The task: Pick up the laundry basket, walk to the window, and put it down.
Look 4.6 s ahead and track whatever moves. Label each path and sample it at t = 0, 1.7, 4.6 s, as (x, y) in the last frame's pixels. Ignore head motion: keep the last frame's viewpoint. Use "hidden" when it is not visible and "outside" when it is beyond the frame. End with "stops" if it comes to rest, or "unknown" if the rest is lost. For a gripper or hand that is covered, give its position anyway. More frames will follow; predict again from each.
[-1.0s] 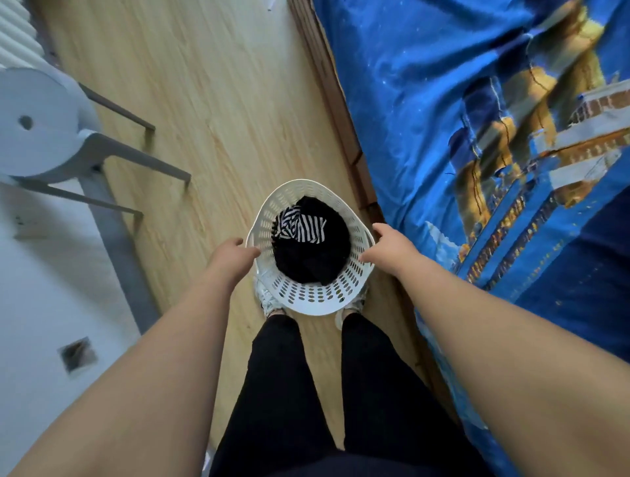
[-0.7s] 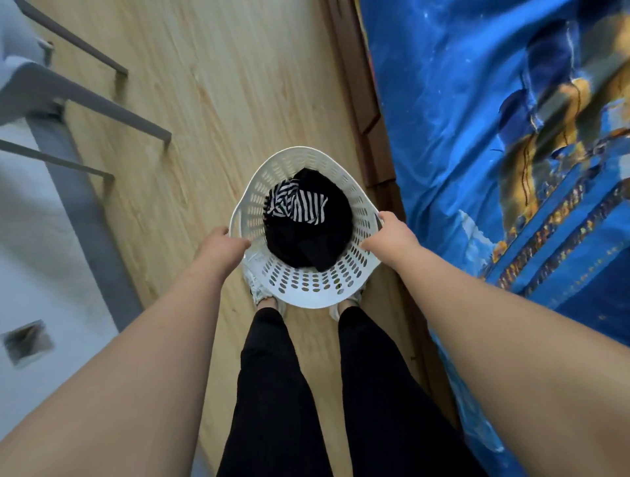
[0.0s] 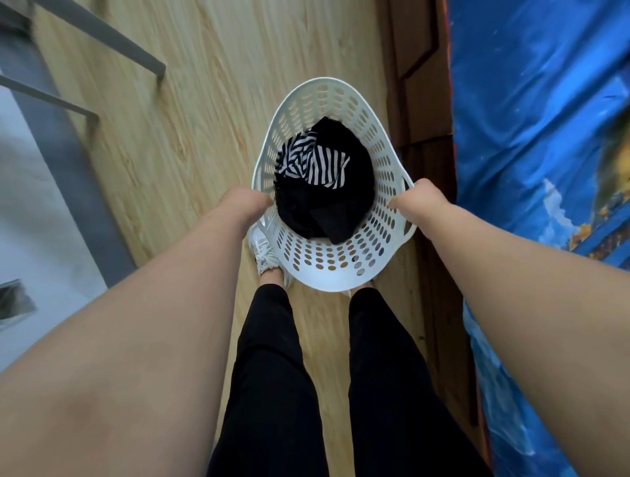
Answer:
white perforated laundry basket with clothes: (331, 185) hidden outside

